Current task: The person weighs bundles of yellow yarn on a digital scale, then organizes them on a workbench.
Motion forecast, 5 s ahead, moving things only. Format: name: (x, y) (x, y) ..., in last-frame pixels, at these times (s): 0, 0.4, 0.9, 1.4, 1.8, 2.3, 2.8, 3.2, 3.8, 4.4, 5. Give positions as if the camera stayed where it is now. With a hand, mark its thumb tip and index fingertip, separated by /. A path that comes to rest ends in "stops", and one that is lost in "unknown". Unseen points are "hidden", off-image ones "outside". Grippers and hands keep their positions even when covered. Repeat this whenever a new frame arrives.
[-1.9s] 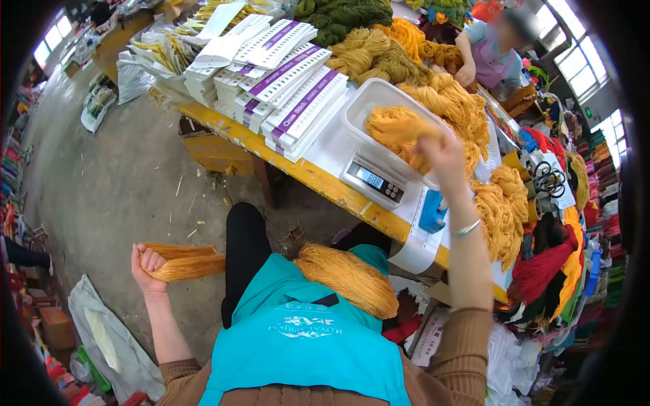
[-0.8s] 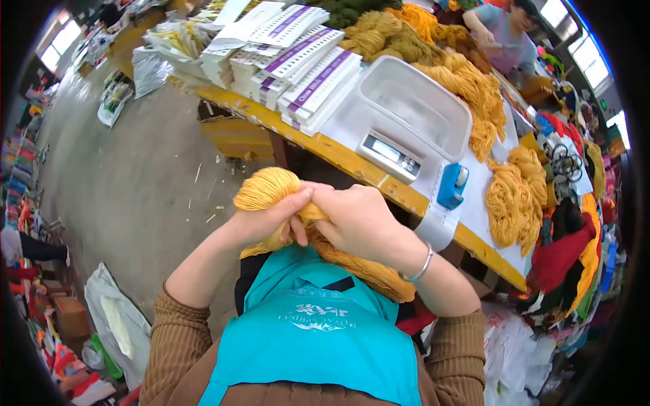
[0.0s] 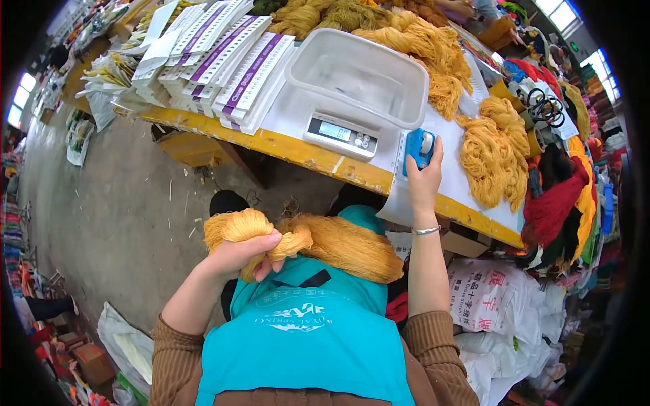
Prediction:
yellow yarn hank: (284, 244) (286, 237) (284, 235) (279, 235) (280, 231) (282, 220) (280, 221) (281, 217) (245, 254) (283, 213) (276, 218)
yellow yarn hank: (236, 227) (240, 220) (240, 217) (236, 218) (237, 218) (233, 211) (229, 213) (232, 229) (232, 216) (225, 226) (222, 229)
blue tape dispenser: (418, 150) (417, 162) stops
small white label: hidden hidden hidden hidden (411, 203) (299, 228) (288, 215) (284, 203) hidden hidden hidden
left hand: (278, 237)/(280, 257) (276, 232)/(279, 251) (274, 226)/(276, 247) (267, 225)/(274, 243) (268, 220)/(280, 241) (280, 209)/(286, 229) (281, 213)/(282, 224) (287, 221)/(286, 209) (277, 222)/(274, 236) (277, 211)/(281, 214) (270, 217)/(273, 219)
right hand: (410, 157)/(436, 139) (414, 170)/(440, 154) (415, 207)/(418, 205) (413, 207)/(415, 205) (414, 209)/(416, 209) (305, 229)/(309, 209) (287, 221)/(284, 198) (296, 200)/(288, 186) (287, 239)/(282, 233) (328, 207)/(327, 184) (423, 170)/(424, 173)

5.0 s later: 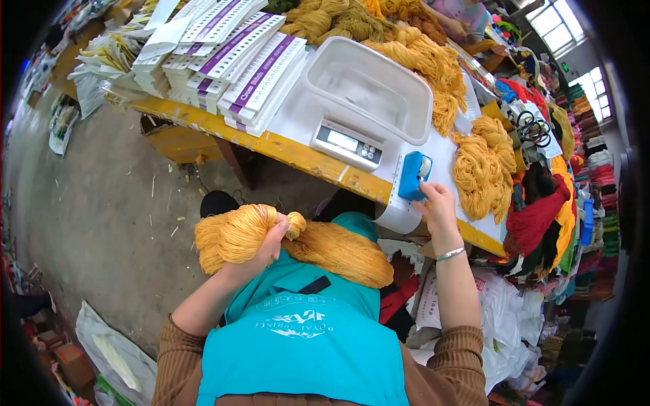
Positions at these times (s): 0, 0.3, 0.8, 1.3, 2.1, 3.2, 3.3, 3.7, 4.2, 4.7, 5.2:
yellow yarn hank: (291, 225) (289, 227) (292, 222) (295, 215) (279, 217) (273, 222) (271, 228) (271, 225) (300, 228) (378, 273) (356, 272)
yellow yarn hank: (234, 235) (232, 236) (234, 233) (234, 223) (227, 222) (211, 223) (212, 222) (217, 210) (220, 214) (205, 209) (234, 236)
small white label: hidden hidden hidden (289, 212) (283, 212) hidden hidden hidden (349, 228) (464, 286) hidden
left hand: (286, 225)/(288, 227) (280, 224)/(283, 229) (283, 220)/(284, 223) (282, 202)/(288, 209) (273, 198)/(281, 214) (264, 212)/(262, 215) (264, 209)/(265, 210) (268, 207)/(266, 198) (261, 254)/(276, 204) (227, 237)/(242, 200) (238, 210)/(265, 183)
right hand: (423, 183)/(422, 185) (431, 183)/(433, 186) (421, 193)/(422, 196) (307, 217)/(305, 216) (289, 202)/(289, 201) (275, 217)/(270, 229) (272, 221)/(272, 225) (278, 228)/(275, 224) (373, 239)/(364, 223) (515, 293)/(517, 282) (429, 299)/(438, 288)

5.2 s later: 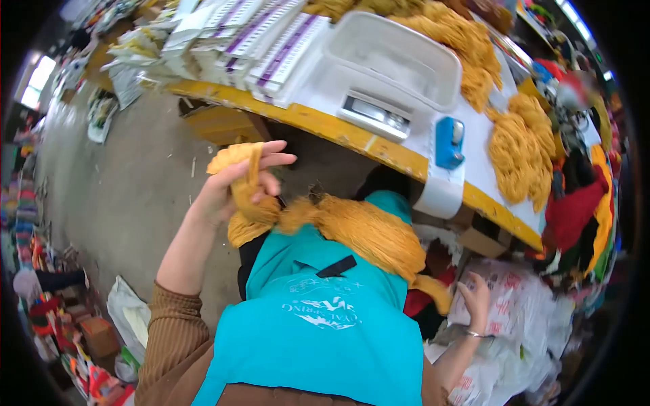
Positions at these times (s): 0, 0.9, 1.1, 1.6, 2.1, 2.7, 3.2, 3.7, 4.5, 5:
yellow yarn hank: (247, 193) (225, 186) (238, 194) (230, 193) (200, 200) (176, 199) (150, 178) (167, 222) (192, 192) (248, 89)
left hand: (249, 165)/(281, 144) (221, 191)/(233, 169) (219, 180)/(237, 169) (202, 176)/(218, 180) (163, 175)/(179, 188) (109, 282)/(114, 290) (136, 315)/(142, 315) (117, 310)/(126, 315) (161, 333)/(164, 332) (161, 346)/(167, 351)
right hand: (459, 289)/(469, 277) (225, 193)/(217, 179) (241, 174)/(233, 159) (251, 157)/(245, 160) (197, 179)/(197, 176) (207, 48)/(197, 65) outside (163, 35)/(171, 47) outside unknown

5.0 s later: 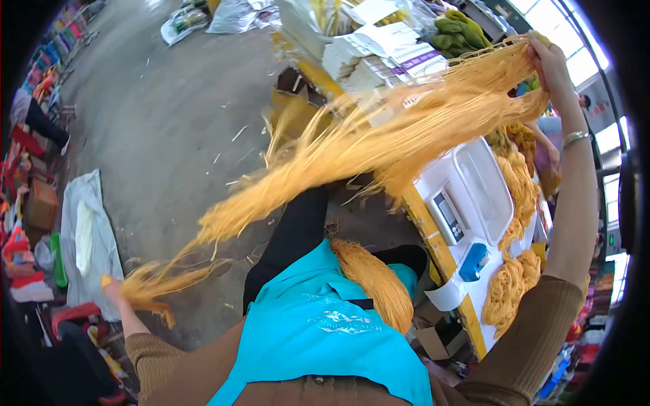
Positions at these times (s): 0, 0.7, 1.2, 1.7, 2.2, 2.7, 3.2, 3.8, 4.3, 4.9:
yellow yarn hank: (391, 137) (497, 112) (557, 138) (482, 186) (488, 191) (488, 195) (488, 194) (544, 185) (469, 218) (411, 276)
yellow yarn hank: (157, 284) (177, 243) (192, 233) (210, 223) (240, 211) (269, 201) (324, 204) (308, 222) (328, 207) (388, 240)
left hand: (109, 275)/(112, 283) (142, 247)/(138, 247) (156, 212)/(153, 222) (160, 195)/(171, 211) (202, 183)/(206, 190) (226, 168)/(244, 162) (295, 164)/(325, 156) (232, 185)/(269, 131) (324, 141)/(367, 133) (413, 269)/(395, 286)

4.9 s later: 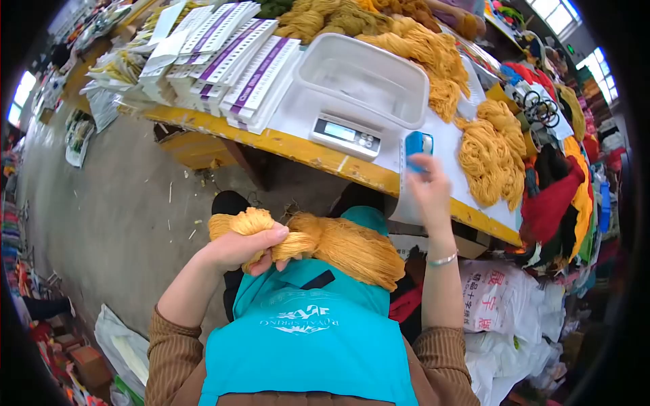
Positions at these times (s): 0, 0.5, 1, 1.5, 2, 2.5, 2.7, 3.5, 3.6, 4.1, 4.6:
yellow yarn hank: (287, 245) (287, 236) (286, 231) (283, 227) (274, 226) (271, 213) (275, 217) (231, 252) (257, 231) (282, 198) (281, 196)
yellow yarn hank: (239, 224) (243, 219) (243, 216) (239, 216) (231, 216) (224, 216) (225, 224) (207, 226) (207, 223) (220, 218) (228, 208)
blue tape dispenser: (418, 149) (418, 163) stops
small white label: hidden hidden hidden (403, 194) (283, 215) (282, 201) (280, 199) hidden hidden hidden (273, 196)
left hand: (288, 234)/(292, 259) (278, 225)/(290, 251) (277, 219)/(289, 247) (274, 217)/(289, 240) (278, 208)/(282, 231) (273, 200)/(270, 200) (283, 217)/(284, 204) (268, 221)/(266, 232) (265, 204)/(271, 211) (274, 197)/(274, 196) (269, 193)/(269, 195)
right hand: (398, 187)/(404, 169) (413, 171)/(437, 149) (415, 196)/(417, 195) (406, 199)/(409, 200) (289, 222)/(292, 202) (283, 208)/(277, 187) (287, 200)/(276, 184) (279, 235)/(278, 231) (279, 218)/(284, 216) (299, 201)/(293, 176) (431, 174)/(429, 176)

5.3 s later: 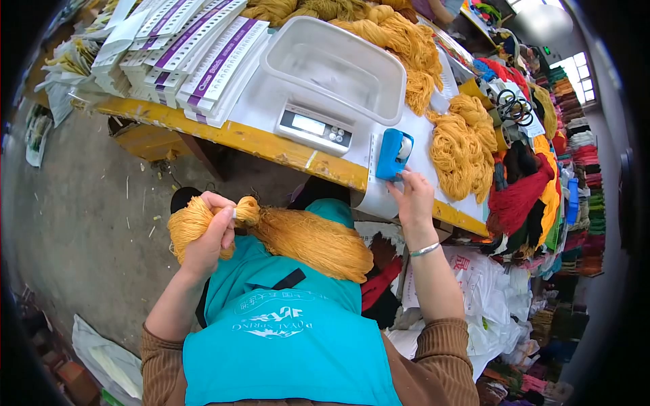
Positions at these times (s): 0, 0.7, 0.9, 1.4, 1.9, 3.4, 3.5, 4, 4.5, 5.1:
yellow yarn hank: (245, 212) (252, 202) (253, 201) (250, 215) (244, 205) (291, 240) (313, 242) (323, 264) (314, 250) (314, 250)
yellow yarn hank: (191, 225) (190, 220) (181, 226) (187, 229) (186, 226) (233, 221) (221, 223) (197, 221) (209, 238) (255, 45)
small white label: (235, 213) (241, 203) (237, 203) (248, 207) (249, 201) (323, 239) (382, 246) (428, 290) hidden hidden
left hand: (230, 211)/(229, 210) (234, 200)/(237, 202) (232, 195)/(235, 198) (242, 194)/(244, 203) (248, 204)/(249, 204) (273, 247)/(272, 243) (259, 259)/(257, 238) (231, 253)/(246, 222) (260, 269)/(260, 198) (266, 245)/(263, 184)
right hand: (406, 172)/(406, 174) (392, 177)/(393, 182) (396, 186)/(394, 189) (255, 201)/(253, 201) (257, 193)/(256, 192) (343, 242)/(347, 227) (393, 254)/(399, 233) (468, 302)/(471, 289) (236, 279)/(220, 229) unknown

